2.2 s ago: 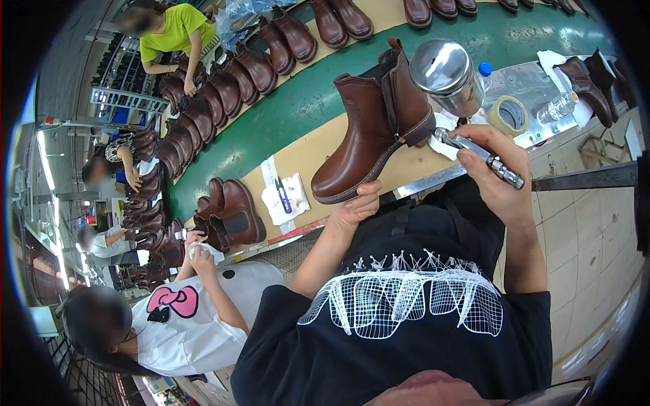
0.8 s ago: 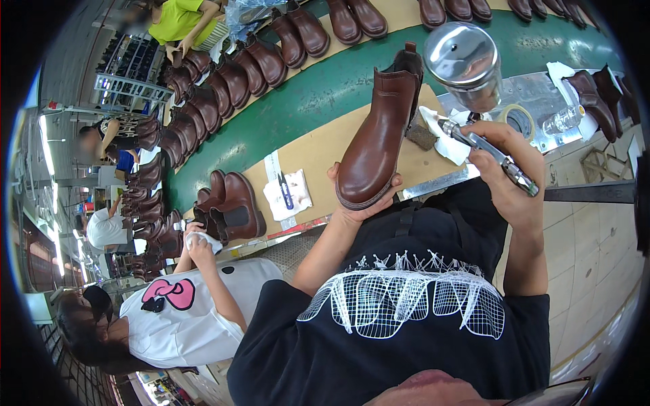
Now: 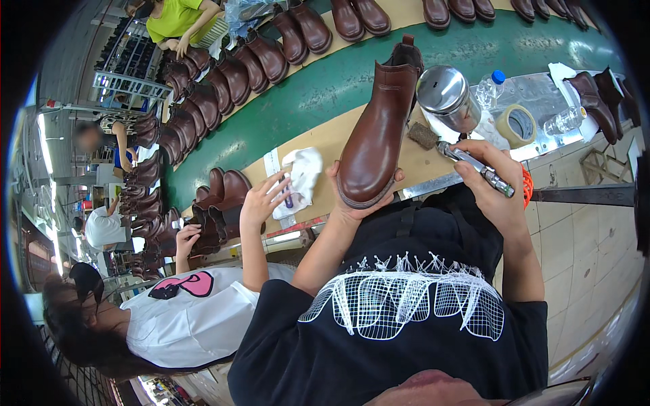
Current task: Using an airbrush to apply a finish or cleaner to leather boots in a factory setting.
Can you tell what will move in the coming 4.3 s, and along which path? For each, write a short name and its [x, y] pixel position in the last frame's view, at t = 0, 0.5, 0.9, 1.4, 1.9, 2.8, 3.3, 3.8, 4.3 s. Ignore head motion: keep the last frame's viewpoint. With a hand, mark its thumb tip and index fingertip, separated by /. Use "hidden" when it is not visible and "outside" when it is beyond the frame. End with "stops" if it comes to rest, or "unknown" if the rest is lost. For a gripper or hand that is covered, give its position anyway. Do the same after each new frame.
brown leather ankle boot: [378, 130] [383, 127] [377, 125] [365, 115] [350, 107] [391, 139] [397, 145] [403, 162] [396, 171]
metal airbrush with cup: [459, 147] [479, 133] [494, 129] [460, 153] [425, 175] [532, 122] [529, 124] [523, 126] [529, 140]
left hand: [327, 162]/[389, 146] [370, 177]/[385, 146] [368, 177]/[384, 149] [403, 184]/[381, 143] [407, 181]/[378, 139] [360, 164]/[382, 148] [366, 156]/[394, 150] [372, 169]/[404, 173] [373, 182]/[404, 183]
right hand: [457, 166]/[460, 152] [473, 152]/[475, 129] [494, 142]/[489, 127] [455, 172]/[461, 151] [425, 201]/[431, 176] [523, 133]/[528, 124] [524, 137]/[529, 130] [518, 136]/[529, 126] [524, 152]/[530, 144]

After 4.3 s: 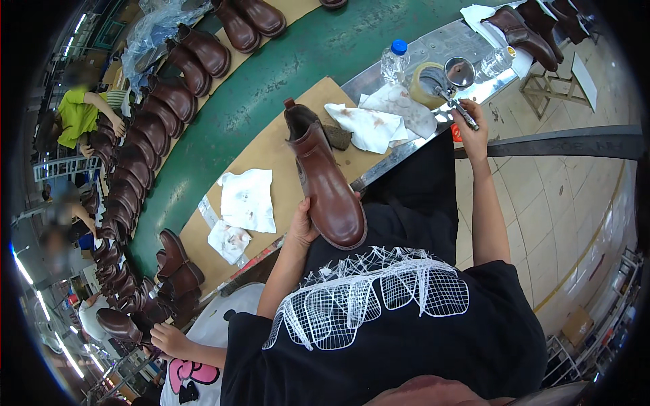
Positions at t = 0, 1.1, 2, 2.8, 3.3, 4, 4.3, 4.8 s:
metal airbrush with cup: [456, 98] [453, 91] [447, 85] stops
brown sponge block: [337, 137] [337, 137] hidden [358, 123] [346, 143] [325, 150] [335, 148] [330, 148]
white wiping cloth: [247, 199] [268, 215] [219, 212] [204, 217] stops
left hand: [305, 199]/[338, 184] [289, 187]/[323, 190] [228, 171]/[240, 175] [302, 146]/[305, 138] [316, 132]/[317, 135] [326, 124]/[326, 131] [330, 122]/[331, 130] [332, 122]/[333, 129]
right hand: [455, 111]/[460, 100] [456, 115]/[473, 98] [348, 150]/[336, 125] [357, 126]/[357, 115] [348, 148]/[348, 135] [340, 151]/[326, 140] stops

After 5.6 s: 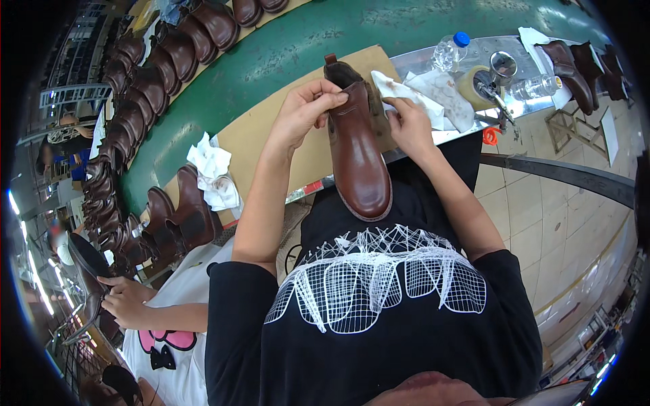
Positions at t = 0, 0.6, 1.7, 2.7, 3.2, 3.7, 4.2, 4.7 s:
brown leather ankle boot: [356, 144] [358, 143] [349, 143] [321, 160] [321, 160] [346, 141] [372, 131] [365, 132]
brown sponge block: [378, 110] [378, 110] [369, 95] [328, 145] [406, 110] [395, 95] [402, 92] [402, 92]
small olive-brown sponge block: hidden hidden hidden [199, 174] [219, 182] stops
stained white cloth: [408, 97] [417, 80] stops
left hand: [343, 95]/[339, 96] [329, 85]/[341, 77] [308, 125]/[314, 119] [213, 173]/[215, 164] [224, 185]/[213, 189] [310, 141]/[348, 150] [329, 124]/[368, 120] [324, 114]/[351, 109]
right hand: [392, 111]/[390, 90] [437, 82]/[438, 76] [373, 111]/[372, 76] [324, 161]/[300, 93] [385, 123]/[386, 76] [394, 104]/[400, 78] [495, 127]/[513, 124] [500, 107]/[505, 107]

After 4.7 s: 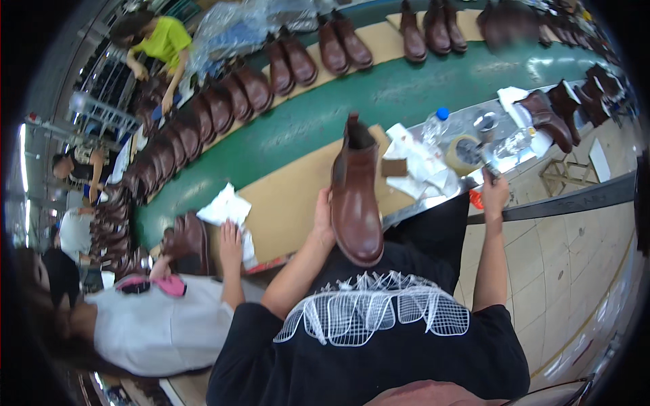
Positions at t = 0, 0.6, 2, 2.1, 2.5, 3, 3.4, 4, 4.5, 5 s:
brown leather ankle boot: [356, 193] [333, 182] [342, 173] [345, 170] [352, 188] [358, 186] [355, 181] [374, 142] [383, 83] [396, 28]
metal airbrush with cup: [487, 154] [478, 167] [429, 178] [426, 179] [445, 185] [440, 191] [437, 196] [456, 156] [503, 140] [502, 134]
left hand: [331, 186]/[353, 182] [324, 170]/[348, 168] [310, 164]/[338, 153] [312, 164]/[342, 155] [327, 176]/[355, 174] [332, 169]/[356, 171] [332, 170]/[357, 174] [330, 149]/[356, 145] [355, 106]/[377, 106] [389, 53]/[394, 68]
right hand: [482, 170]/[487, 170] [488, 186]/[475, 169] [426, 198]/[426, 174] [425, 197]/[423, 174] [446, 202]/[444, 180] [440, 217]/[443, 193] [441, 226]/[445, 203] [460, 180]/[462, 160] [514, 155]/[506, 147] [513, 145]/[508, 144]

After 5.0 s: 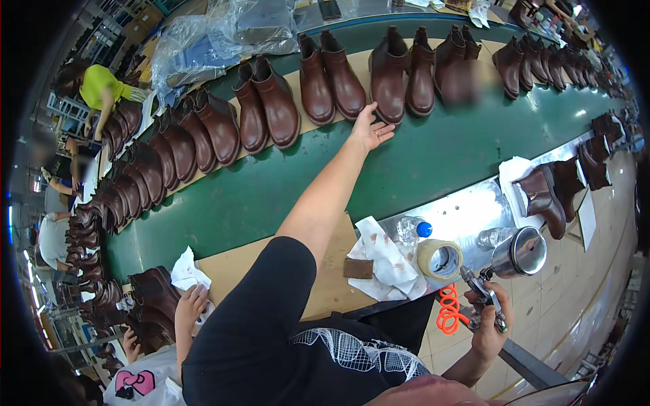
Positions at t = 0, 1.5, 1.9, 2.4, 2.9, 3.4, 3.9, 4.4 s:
brown leather ankle boot: [388, 77] [330, 84] stops
metal airbrush with cup: [485, 282] [455, 351] [354, 399] [379, 388] [366, 384] [353, 388] [336, 386] [345, 383]
brown leather ankle boot: [420, 75] [302, 187] [292, 244] [290, 253] [275, 251] [264, 291] [261, 306] [263, 309]
left hand: [373, 100]/[378, 114] [264, 218]/[321, 220] [257, 270]/[309, 267] [261, 287]/[300, 271] [288, 295]/[274, 264] [257, 290]/[310, 302] [256, 289]/[310, 320] [257, 288]/[310, 313]
right hand: [490, 308]/[489, 285] [449, 373]/[455, 348] outside/[360, 395] [377, 404]/[381, 381] [369, 403]/[372, 379] outside/[361, 383] outside/[345, 385] [341, 400]/[350, 383]

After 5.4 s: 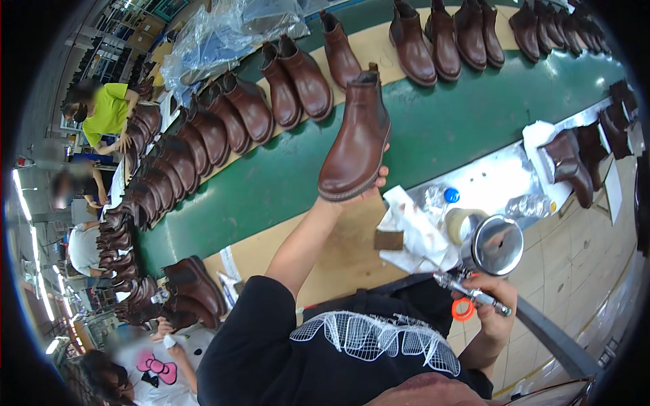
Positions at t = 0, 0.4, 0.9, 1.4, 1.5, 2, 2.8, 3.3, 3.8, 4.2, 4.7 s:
brown leather ankle boot: [340, 51] [340, 51] [347, 52] [335, 41] [329, 40] [365, 148] [330, 184] [336, 189] [347, 194] [344, 195] [330, 194]
metal airbrush with cup: [469, 283] [469, 270] [468, 265] [468, 279] [469, 291] [439, 335] [362, 365] [374, 366] [387, 372] [377, 372] [346, 380]
brown leather ankle boot: [356, 137] [380, 51] stops
left hand: [345, 139]/[388, 142] [368, 86]/[390, 90] [347, 69]/[347, 84] [326, 68]/[335, 74] [312, 82]/[320, 78] [352, 242]/[368, 197] [370, 279]/[371, 260] [370, 281]/[371, 259] [369, 281]/[368, 258] [366, 284]/[366, 265] [363, 283]/[365, 267]
right hand: [486, 311]/[467, 284] [485, 294]/[469, 273] [481, 290]/[469, 268] [478, 305]/[467, 279] [478, 321]/[467, 290] [443, 363]/[443, 334] [356, 390]/[370, 366] [368, 390]/[384, 361] [377, 387]/[395, 365] [368, 390]/[386, 366] [340, 398]/[353, 380]

